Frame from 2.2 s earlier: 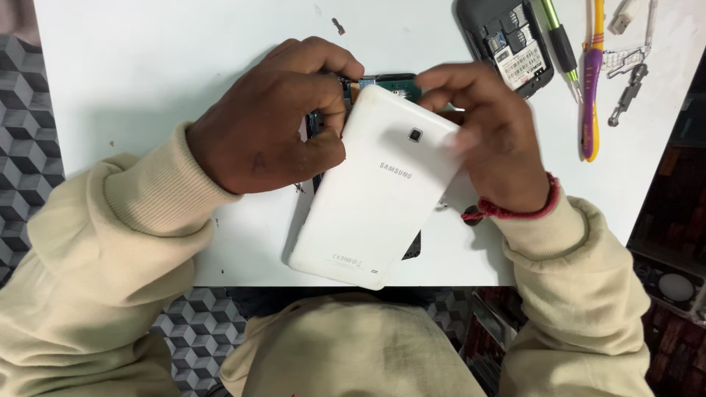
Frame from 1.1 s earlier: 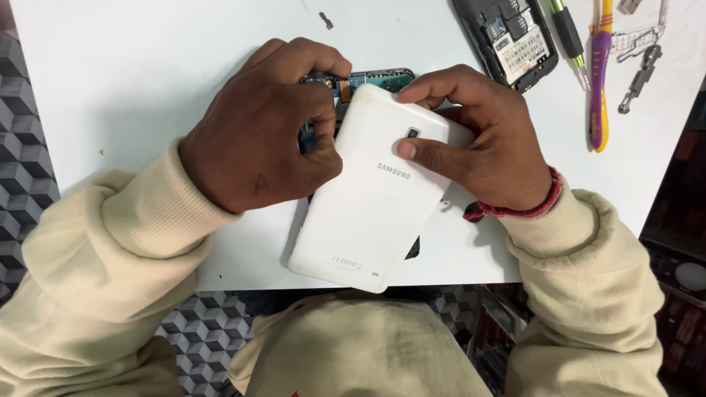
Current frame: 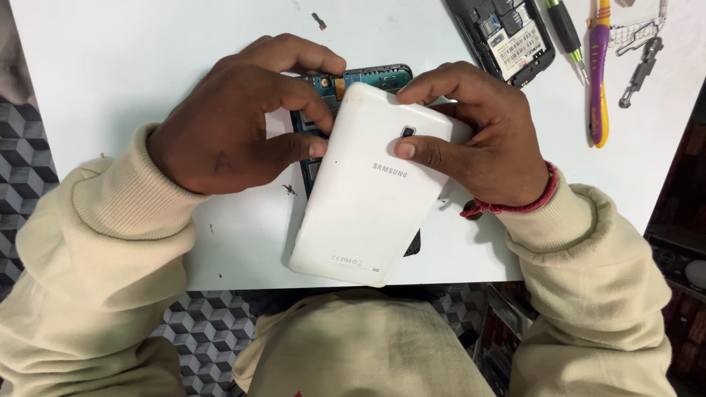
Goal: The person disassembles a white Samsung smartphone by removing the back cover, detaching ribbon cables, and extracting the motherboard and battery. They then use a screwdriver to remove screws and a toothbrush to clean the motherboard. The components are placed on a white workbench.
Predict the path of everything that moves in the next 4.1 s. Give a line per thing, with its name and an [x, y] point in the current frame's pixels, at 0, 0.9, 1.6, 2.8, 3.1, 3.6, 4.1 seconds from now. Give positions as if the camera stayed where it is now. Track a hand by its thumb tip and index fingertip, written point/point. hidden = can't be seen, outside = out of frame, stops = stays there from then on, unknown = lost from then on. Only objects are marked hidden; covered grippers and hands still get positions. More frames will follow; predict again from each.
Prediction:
white Samsung back cover: [374, 185] hidden outside stops
left hand: [318, 153]/[324, 130] [323, 124]/[351, 97] [325, 113]/[361, 102] [347, 120]/[346, 92] [349, 127]/[347, 96] [359, 130]/[349, 88] [366, 138]/[327, 77]
right hand: [401, 151]/[405, 108] [668, 20]/outside [525, 36]/[507, 25] [395, 135]/[415, 79] [395, 139]/[413, 90] [394, 140]/[416, 93] [396, 143]/[413, 82]

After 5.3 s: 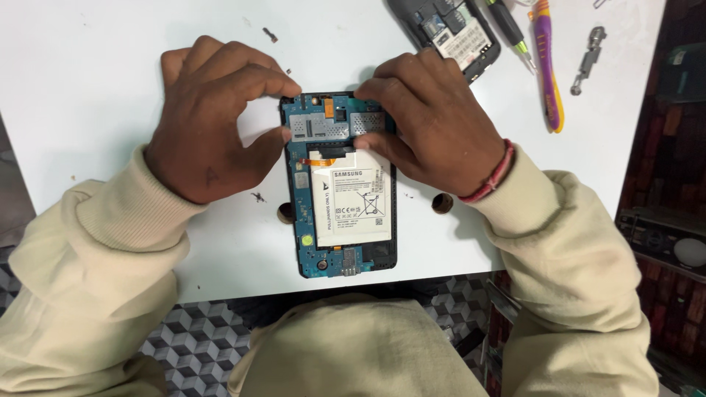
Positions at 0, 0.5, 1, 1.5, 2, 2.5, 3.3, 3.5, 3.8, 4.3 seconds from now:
blue motherboard: [300, 171] [298, 176] [295, 178] [290, 160] [338, 51] [185, 39] [147, 28] [160, 23] [266, 50] [279, 97]
left hand: [293, 133]/[289, 101] [289, 133]/[289, 98] [294, 144]/[300, 96] [301, 137]/[294, 68] [300, 133]/[288, 35] [179, 44]/[162, 28] [131, 29]/[117, 28] [143, 35]/[125, 32] [149, 41]/[126, 35] [206, 70]/[139, 7]
right hand: [353, 152]/[361, 93] [351, 159]/[360, 99] [349, 155]/[358, 96] [356, 140]/[390, 86] [437, 74]/[481, 8] [436, 78]/[482, 8] [404, 75]/[416, 50] [397, 79]/[415, 46] [387, 116]/[422, 34] [432, 86]/[454, 101]

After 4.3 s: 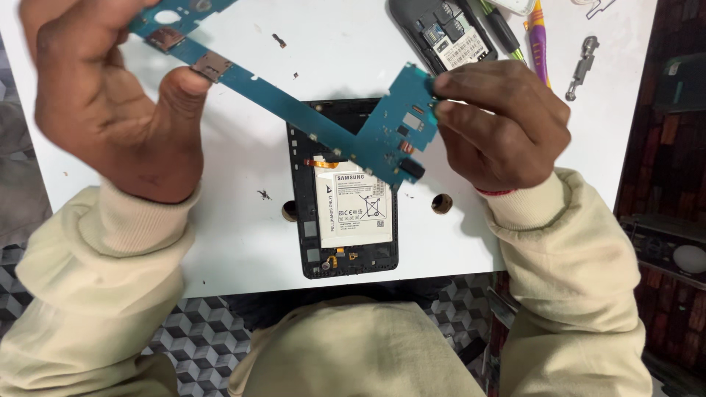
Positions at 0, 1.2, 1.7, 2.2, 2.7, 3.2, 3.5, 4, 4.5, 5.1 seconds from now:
blue motherboard: [281, 106] [397, 104] [399, 105] [391, 107] [387, 106] [374, 75] [355, 20] [361, 22] [356, 21] [354, 82]
left hand: [212, 80]/[150, 20] [308, 122]/[212, 26] [311, 127]/[219, 32] [308, 128]/[220, 32] [313, 133]/[218, 22] [291, 116]/[200, 34] [277, 96]/[201, 30] [287, 97]/[223, 35] [286, 102]/[240, 39] [304, 131]/[293, 99]
right hand: [429, 96]/[450, 111] [528, 23]/outside [527, 22]/outside [524, 29]/outside [520, 28]/outside [511, 49]/[532, 27] [480, 63]/[504, 82] [490, 61]/[508, 81] [478, 57]/[502, 73] [427, 98]/[440, 76]

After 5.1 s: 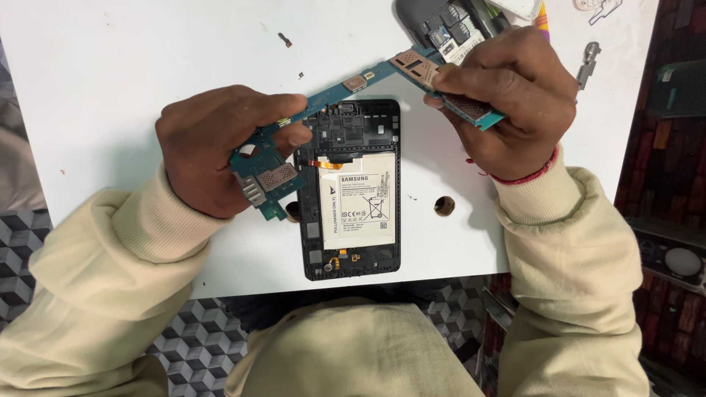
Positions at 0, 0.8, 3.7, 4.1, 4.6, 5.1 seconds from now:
blue motherboard: [356, 83] [360, 81] hidden [157, 102] stops
left hand: [306, 131]/[296, 100] [319, 137]/[308, 101] unknown
right hand: [429, 98]/[442, 77] [427, 91]/[454, 76] [347, 162]/[353, 152] [347, 159]/[354, 148] stops

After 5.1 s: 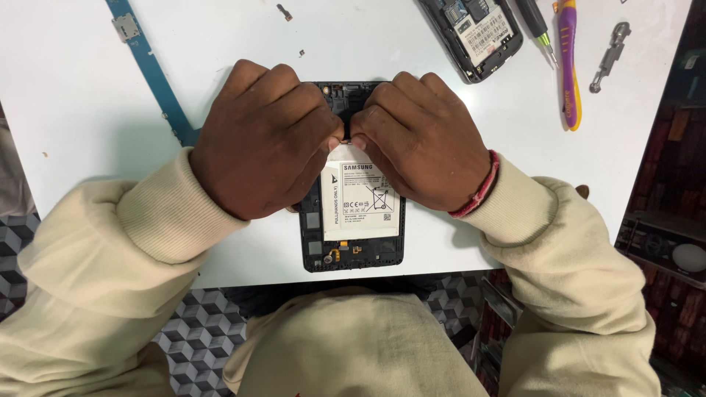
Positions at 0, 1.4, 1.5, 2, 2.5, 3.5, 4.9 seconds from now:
left hand: [335, 135]/[321, 135] [332, 133]/[319, 134] [332, 132]/[318, 135] [330, 133]/[320, 134] [327, 140]/[328, 130] [290, 151]/[344, 110] [308, 147]/[316, 147]
right hand: [355, 139]/[363, 129] [358, 150]/[362, 129] [356, 147]/[364, 130] [357, 137]/[374, 138] [363, 143]/[361, 129] [361, 146]/[350, 132] [361, 147]/[350, 130]

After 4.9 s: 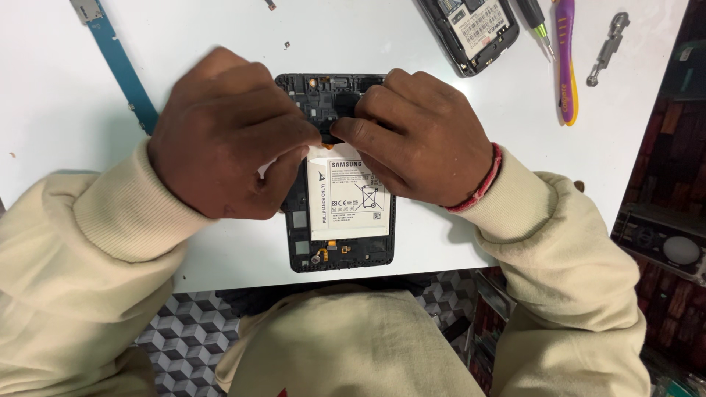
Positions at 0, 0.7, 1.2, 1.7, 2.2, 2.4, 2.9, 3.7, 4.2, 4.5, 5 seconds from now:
black phone chassis with white battery: [339, 174] [338, 172] [332, 168] [340, 154] [339, 152] [338, 152] [339, 153] [338, 154] [341, 152] stops
left hand: [294, 142]/[303, 142] [304, 108]/[287, 106] [299, 117]/[296, 105] [303, 133]/[314, 95] [297, 133]/[308, 100] [296, 131]/[306, 101] [300, 133]/[306, 100] [299, 135]/[307, 99] [303, 130]/[305, 99] [303, 132]/[305, 101] [305, 139]/[305, 102]
right hand: [351, 141]/[338, 124] [345, 145]/[342, 121] [332, 186]/[332, 142] [342, 185]/[357, 173] [333, 224]/[334, 215] [329, 224]/[333, 216] [337, 222]/[332, 214] [326, 241]/[307, 234] [320, 250]/[305, 244] [330, 255]/[318, 242] [345, 236]/[325, 231]

